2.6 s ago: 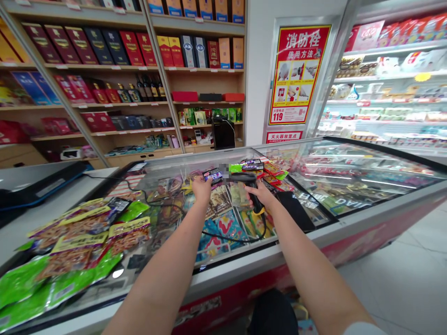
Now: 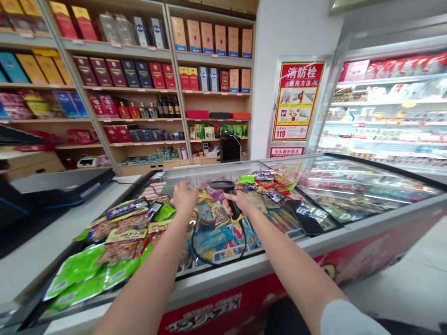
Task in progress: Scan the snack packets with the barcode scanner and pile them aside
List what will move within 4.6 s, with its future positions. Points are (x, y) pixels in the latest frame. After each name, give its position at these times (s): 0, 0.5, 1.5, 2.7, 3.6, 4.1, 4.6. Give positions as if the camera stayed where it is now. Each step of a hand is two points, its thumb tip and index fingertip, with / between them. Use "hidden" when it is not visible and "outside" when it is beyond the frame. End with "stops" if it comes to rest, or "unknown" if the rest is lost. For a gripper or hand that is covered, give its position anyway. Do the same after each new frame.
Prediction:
black and yellow barcode scanner: (230, 194) (279, 191) (274, 195) (275, 198) (202, 200) (215, 195) (279, 188)
yellow-topped peanut packet: hidden hidden hidden (238, 180) (136, 209) (129, 207) (129, 207)
left hand: (190, 187)/(184, 183) (258, 186)/(253, 187) unknown
right hand: (219, 196)/(224, 197) (273, 189)/(274, 191) (269, 195)/(268, 196) (269, 198)/(267, 199) (193, 202)/(197, 204) (210, 195)/(213, 197) (274, 186)/(272, 188)

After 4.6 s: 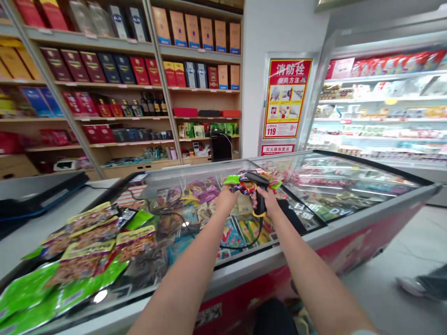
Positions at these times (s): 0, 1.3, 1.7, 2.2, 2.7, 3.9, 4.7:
black and yellow barcode scanner: (260, 190) (250, 201) (254, 201) (252, 202) (251, 202) (207, 205) (140, 227)
purple and black snack packet: (241, 189) (217, 187) (219, 184) (221, 185) (221, 185) (169, 195) (104, 219)
left hand: (237, 192)/(230, 190) (221, 189)/(216, 191) (220, 186)/(215, 187) (223, 187)/(217, 188) (222, 187)/(218, 189) (166, 200)/(161, 201) (99, 221)/(73, 215)
right hand: (255, 188)/(254, 189) (245, 200)/(245, 200) (245, 202)/(247, 202) (244, 204)/(248, 206) (245, 203)/(247, 204) (198, 212)/(206, 211) (123, 232)/(136, 230)

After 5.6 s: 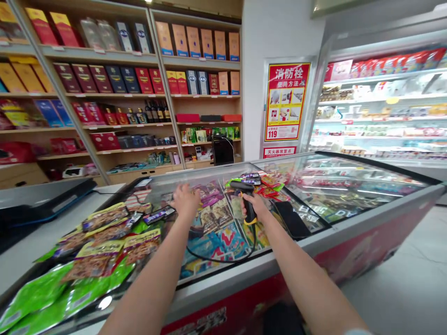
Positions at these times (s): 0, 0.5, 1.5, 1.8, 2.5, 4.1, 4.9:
black and yellow barcode scanner: (247, 195) (272, 194) (264, 201) (263, 201) (262, 202) (182, 222) (272, 193)
purple and black snack packet: (251, 180) (250, 179) (229, 188) (229, 188) (229, 187) (149, 231) (149, 231)
left hand: (196, 191)/(189, 185) (247, 181)/(237, 181) (219, 189)/(218, 192) (219, 190)/(219, 192) (221, 189)/(220, 191) (139, 224)/(130, 217) unknown
right hand: (241, 194)/(241, 196) (266, 191)/(268, 196) (257, 199)/(259, 201) (256, 201)/(258, 203) (256, 203)/(259, 203) (171, 227)/(180, 225) (265, 190)/(267, 195)

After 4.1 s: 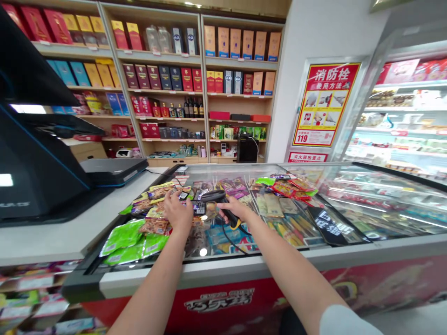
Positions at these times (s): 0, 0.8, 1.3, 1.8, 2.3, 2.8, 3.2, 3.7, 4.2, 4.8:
black and yellow barcode scanner: (222, 204) (307, 194) (304, 195) (299, 195) (297, 197) (292, 199) (263, 197) (221, 204) (251, 196) (308, 198)
red snack packet: (283, 187) hidden hidden (268, 174) (269, 173) (260, 181) (221, 184) (188, 198) (193, 203) (193, 203)
right hand: (215, 207)/(220, 207) (300, 190)/(301, 196) (297, 192)/(298, 195) (293, 195)/(293, 196) (290, 197)/(293, 200) (286, 198)/(283, 199) (257, 198)/(255, 199) (214, 206)/(219, 208) (245, 198)/(248, 200) (304, 195)/(301, 197)

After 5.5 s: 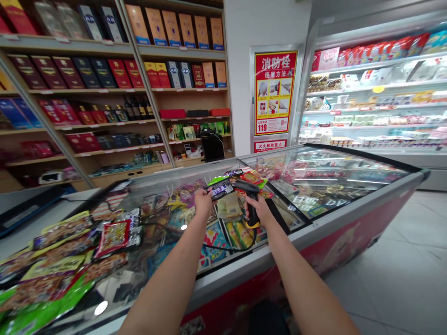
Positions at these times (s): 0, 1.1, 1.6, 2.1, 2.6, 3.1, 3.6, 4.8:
black and yellow barcode scanner: (251, 197) (249, 203) (248, 203) (243, 202) (217, 206) (145, 223) (138, 227) (249, 187)
purple and black snack packet: (221, 190) (215, 188) (215, 188) (212, 189) (189, 195) (104, 228) (99, 240) (99, 240)
left hand: (213, 192)/(209, 194) (204, 190)/(204, 190) (204, 191)/(204, 192) (202, 191)/(203, 191) (179, 199)/(179, 199) (87, 235)/(84, 230) (89, 234)/(76, 224) (229, 186)/(231, 183)
right hand: (243, 197)/(246, 198) (240, 203)/(244, 205) (240, 204)/(242, 204) (235, 204)/(239, 205) (209, 211)/(215, 209) (129, 232)/(143, 228) (121, 235)/(139, 231) (243, 185)/(245, 188)

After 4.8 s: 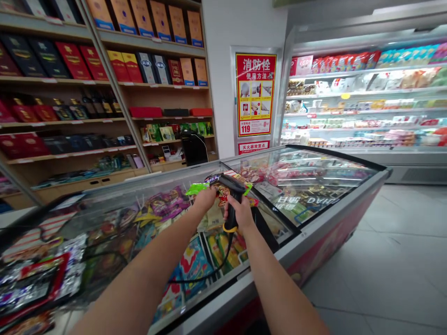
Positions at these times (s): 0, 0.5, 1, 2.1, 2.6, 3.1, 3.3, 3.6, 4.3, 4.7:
black and yellow barcode scanner: (232, 197) (231, 201) (230, 212) (209, 221) (209, 219) (195, 219) (164, 229) (102, 257) (106, 251) (209, 208)
bright green snack packet: (198, 189) (196, 211) (202, 210) (175, 209) (176, 211) (157, 216) (87, 243) outside outside outside
left hand: (211, 194)/(213, 190) (217, 213)/(214, 214) (196, 217)/(191, 210) (168, 211)/(167, 208) (169, 212)/(168, 210) (153, 219)/(149, 218) (79, 246)/(77, 247) outside (66, 247)/(54, 236) (190, 211)/(181, 208)
right hand: (225, 196)/(228, 198) (224, 198)/(226, 201) (221, 211)/(223, 214) (197, 222)/(207, 227) (198, 222)/(207, 225) (184, 223)/(191, 223) (150, 235)/(163, 235) (77, 264)/(99, 261) (79, 259)/(103, 257) (198, 208)/(203, 210)

